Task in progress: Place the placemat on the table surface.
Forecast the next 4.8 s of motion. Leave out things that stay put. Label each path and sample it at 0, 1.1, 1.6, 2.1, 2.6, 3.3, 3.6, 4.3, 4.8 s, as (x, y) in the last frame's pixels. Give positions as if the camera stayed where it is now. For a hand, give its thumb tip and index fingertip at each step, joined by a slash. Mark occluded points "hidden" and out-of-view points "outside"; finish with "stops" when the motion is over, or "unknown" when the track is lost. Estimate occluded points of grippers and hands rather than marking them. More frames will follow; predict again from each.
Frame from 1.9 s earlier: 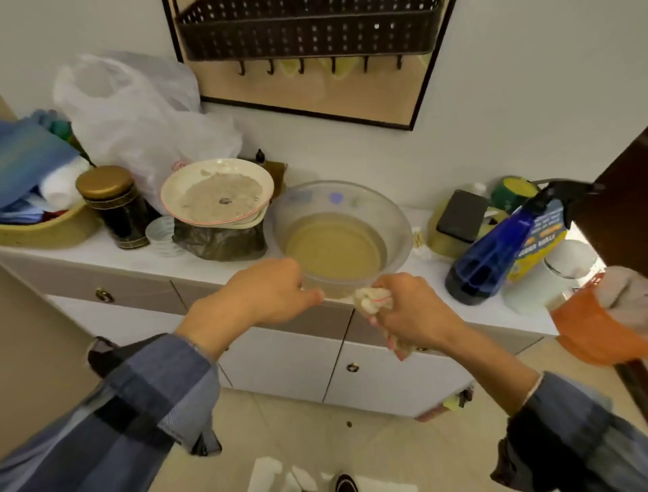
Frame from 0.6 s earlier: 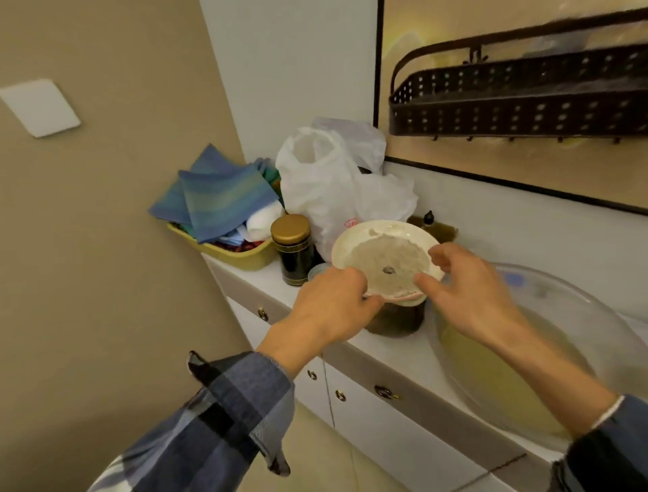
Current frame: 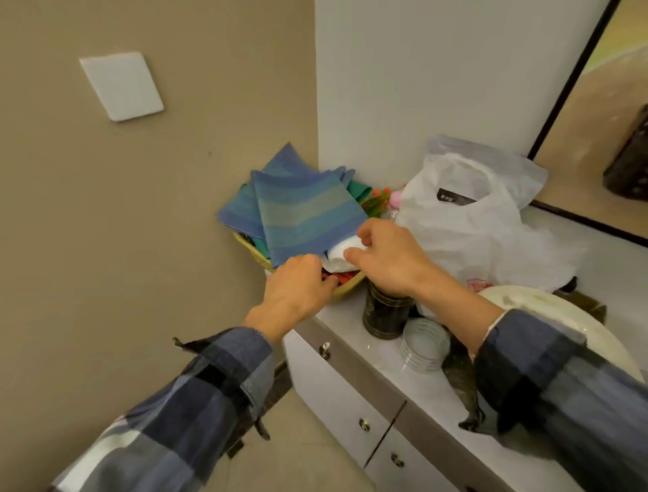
blue striped woven placemat: (304, 213) (276, 202) (102, 250) outside hidden hidden hidden outside outside
left hand: (331, 275)/(315, 283) (242, 185)/(246, 187) (114, 230)/(118, 233) outside unknown
right hand: (347, 250)/(357, 243) (269, 169)/(295, 170) (88, 193)/(93, 206) outside unknown

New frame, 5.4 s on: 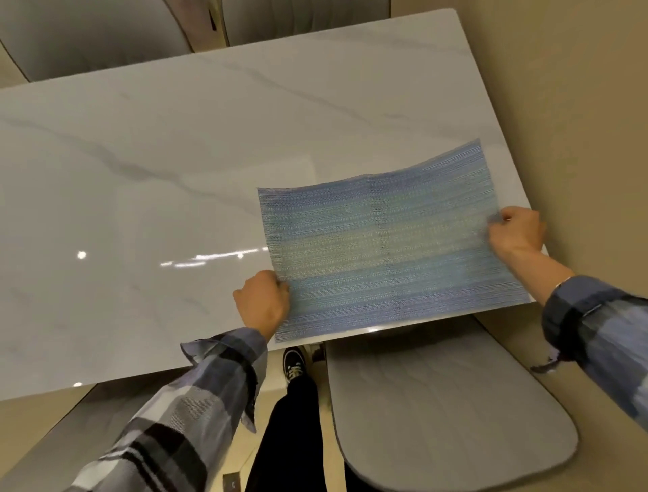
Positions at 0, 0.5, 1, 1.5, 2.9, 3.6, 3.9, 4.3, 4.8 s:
left hand: (281, 281)/(281, 293) (316, 286)/(299, 261) (405, 310)/(397, 261) (449, 321)/(426, 303) unknown
right hand: (497, 222)/(495, 233) (501, 229)/(496, 225) (452, 258)/(461, 246) (489, 301)/(496, 285) unknown

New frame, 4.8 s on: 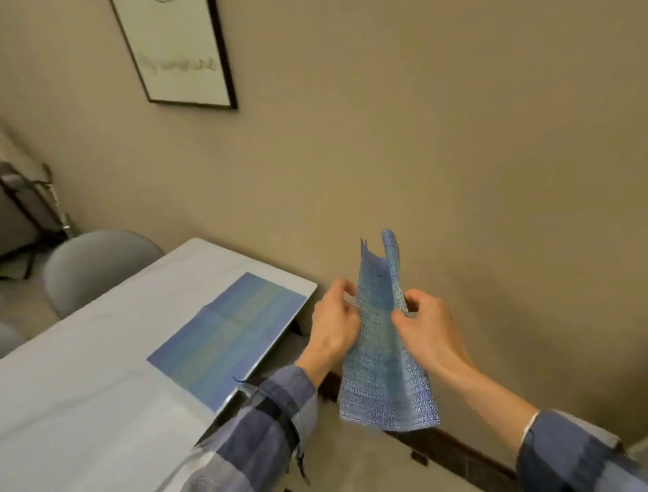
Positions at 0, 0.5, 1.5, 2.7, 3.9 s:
blue striped woven placemat: (382, 340) outside outside outside outside
left hand: (350, 310)/(357, 299) outside outside outside outside
right hand: (398, 312)/(394, 315) outside outside outside outside

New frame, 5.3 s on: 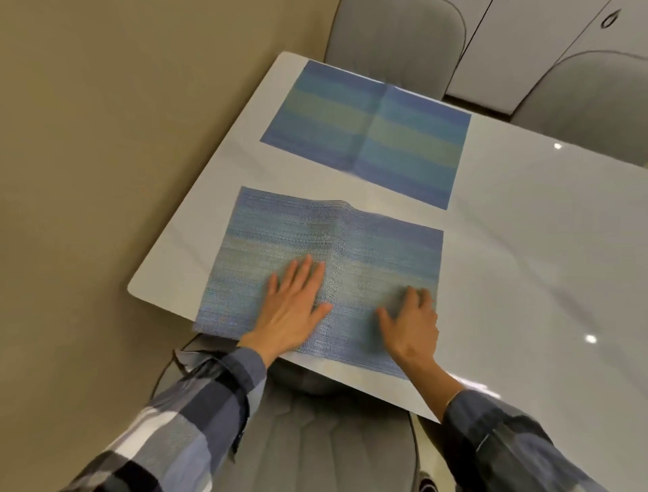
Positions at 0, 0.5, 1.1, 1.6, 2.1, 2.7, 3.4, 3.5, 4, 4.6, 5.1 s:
blue striped woven placemat: (329, 276) (321, 282) (315, 275) (310, 243) (326, 240) (331, 230) (313, 261) (308, 263) (310, 262) (301, 265) (288, 246)
left hand: (329, 303)/(319, 260) (320, 335)/(322, 283) (295, 374)/(312, 297) (276, 283)/(280, 285) (274, 155)/(263, 157) (278, 144)/(278, 146) (226, 328)/(247, 316) (225, 324)/(247, 312) (295, 346)/(299, 300) (295, 354)/(298, 305) (320, 364)/(311, 319)
right hand: (380, 307)/(406, 290) (362, 346)/(395, 312) (358, 351)/(392, 312) (402, 345)/(392, 345) (469, 208)/(469, 202) (476, 191)/(471, 195) (417, 381)/(409, 373) (398, 381)/(392, 369) (366, 378)/(382, 331) (386, 385)/(385, 336) (413, 394)/(419, 357)

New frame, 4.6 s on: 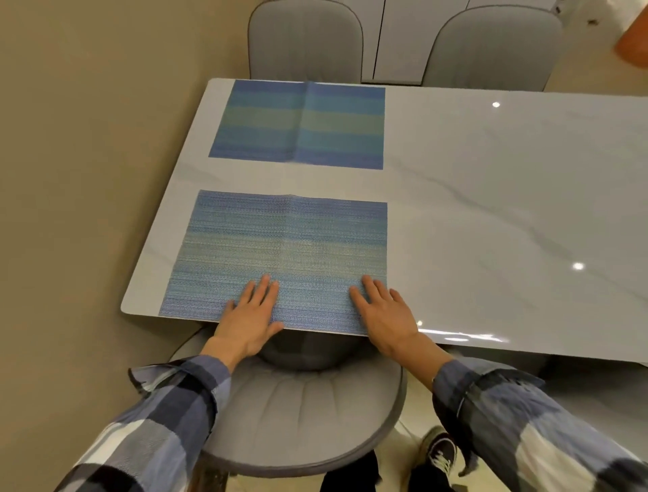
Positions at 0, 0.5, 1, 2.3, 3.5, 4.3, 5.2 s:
left hand: (282, 321)/(274, 280) (302, 317)/(287, 286) (574, 363)/(523, 325) outside outside outside outside
right hand: (367, 324)/(355, 284) (384, 317)/(383, 287) outside/(640, 330) outside outside outside outside

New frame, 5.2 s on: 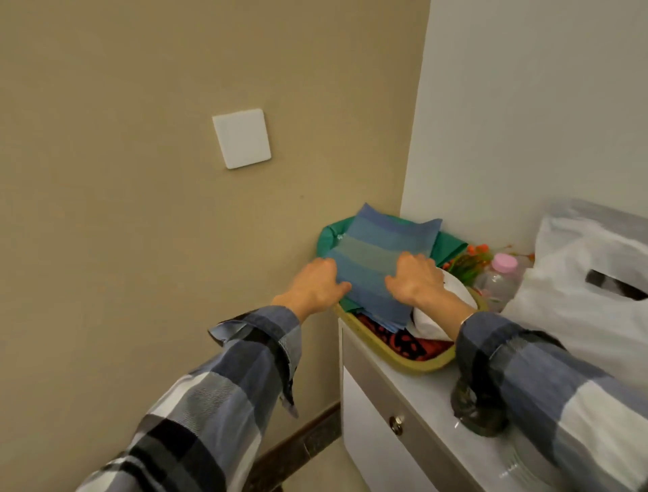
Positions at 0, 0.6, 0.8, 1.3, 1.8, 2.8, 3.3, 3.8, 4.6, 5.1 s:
blue striped woven placemat: (380, 261) (374, 267) (370, 265) (318, 272) (151, 477) hidden hidden hidden hidden hidden
left hand: (346, 284)/(331, 278) (332, 258)/(327, 258) (327, 260)/(330, 261) (284, 265)/(290, 271) outside/(116, 473) unknown
right hand: (390, 276)/(399, 274) (389, 266)/(414, 257) (396, 254)/(412, 245) (337, 224)/(342, 238) (150, 431)/(164, 456) unknown

